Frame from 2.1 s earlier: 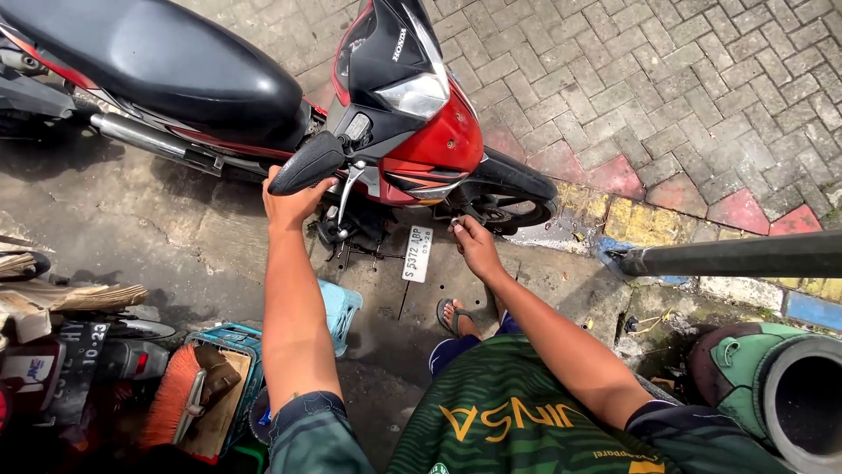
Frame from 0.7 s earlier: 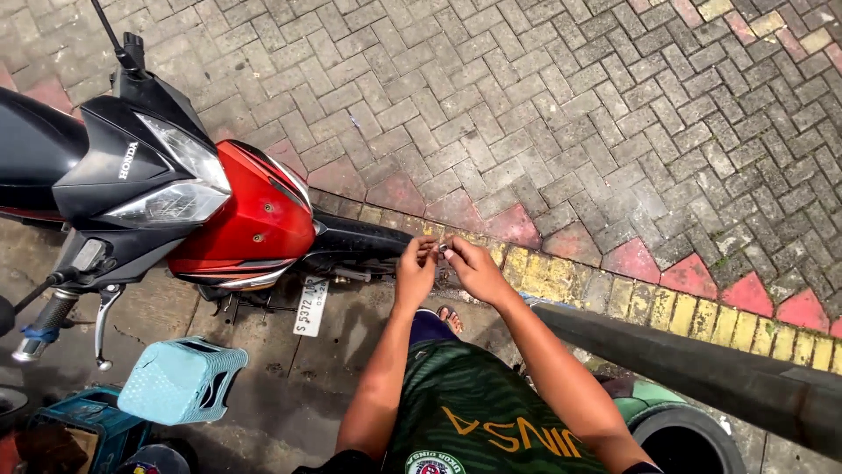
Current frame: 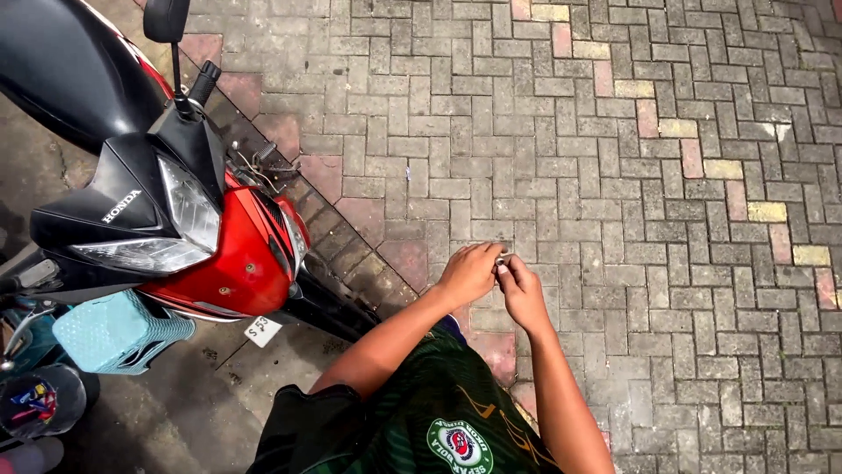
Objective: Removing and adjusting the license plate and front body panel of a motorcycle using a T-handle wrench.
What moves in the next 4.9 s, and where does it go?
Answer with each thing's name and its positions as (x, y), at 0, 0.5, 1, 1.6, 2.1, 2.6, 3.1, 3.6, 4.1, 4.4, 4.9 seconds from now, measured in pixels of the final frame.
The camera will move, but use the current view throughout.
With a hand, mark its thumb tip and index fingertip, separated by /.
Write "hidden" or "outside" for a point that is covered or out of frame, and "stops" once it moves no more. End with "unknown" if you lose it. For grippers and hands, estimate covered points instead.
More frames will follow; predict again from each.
red front body panel: (237, 267) (237, 267) (237, 267) (237, 267) (237, 267) (237, 267) (237, 267) (237, 267) (237, 267) (245, 277) (248, 282)
small metal bolts: (503, 261) (520, 143) outside outside outside outside outside (290, 95) (294, 166) (247, 181) hidden
black Honda handlebar with headlight: (132, 211) (132, 211) (132, 211) (132, 211) (132, 211) (128, 193) (117, 149) (163, 204) stops
left hand: (489, 272)/(499, 261) (453, 158)/(447, 148) (408, 56)/(391, 52) (221, 9)/(200, 14) (217, 70)/(211, 85) (190, 77)/(198, 84) (191, 45)/(195, 49) (298, 208)/(300, 209) (307, 249)/(308, 248) (289, 280)/(294, 280) (277, 306)/(293, 307)
right hand: (504, 273)/(495, 278) (524, 127)/(514, 132) outside outside outside outside outside (300, 98)/(303, 101) (297, 172)/(305, 175) (246, 190)/(254, 189) (241, 201)/(235, 197)

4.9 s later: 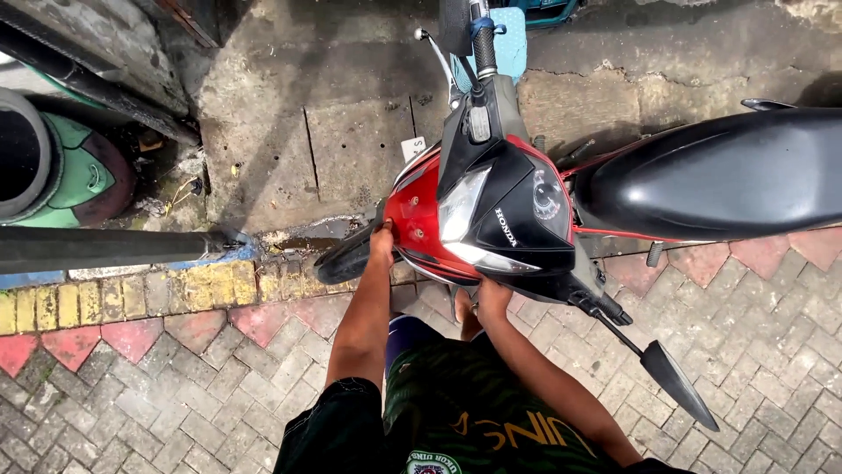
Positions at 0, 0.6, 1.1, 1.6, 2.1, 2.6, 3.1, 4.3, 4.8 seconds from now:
red front body panel: (418, 215) (409, 214) (330, 229) (269, 254) (194, 231) (157, 211) (177, 125) outside outside
small metal bolts: hidden hidden (407, 274) (341, 264) (244, 252) (196, 239) (225, 159) outside hidden
left hand: (391, 215)/(387, 221) (380, 199)/(382, 215) (292, 218)/(308, 225) (236, 266)/(254, 270) (174, 247)/(185, 252) (144, 230)/(160, 241) (131, 143)/(149, 152) outside outside
right hand: (479, 268)/(485, 267) (477, 268)/(470, 276) (395, 273)/(396, 269) (324, 271)/(323, 260) (229, 255)/(233, 248) (180, 242)/(185, 236) (208, 158)/(214, 155) outside outside

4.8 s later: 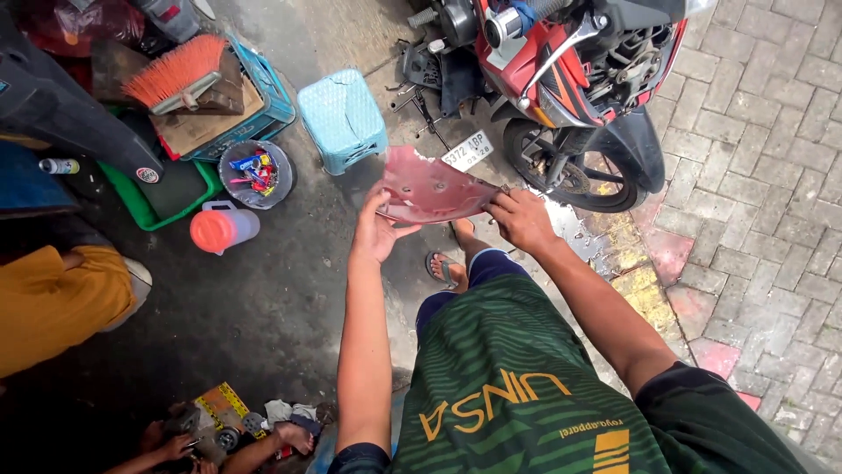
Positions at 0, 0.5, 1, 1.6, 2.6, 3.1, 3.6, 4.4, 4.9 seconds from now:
red front body panel: (432, 188) (426, 134) (423, 122) (414, 92) (448, 84) (449, 68) (442, 67) stops
left hand: (386, 191)/(386, 177) (396, 184)/(390, 153) (409, 175)/(407, 164) (416, 136)/(415, 127) (373, 141)/(364, 121) (378, 145)/(367, 119) (378, 146)/(366, 119) (393, 140)/(392, 149) (365, 132)/(377, 137)
right hand: (491, 208)/(490, 211) (490, 169)/(488, 170) (457, 178)/(453, 161) (420, 143)/(418, 131) (469, 112)/(465, 117) (468, 88)/(465, 94) (472, 94)/(472, 96) (394, 166)/(392, 170) (376, 145)/(375, 148)

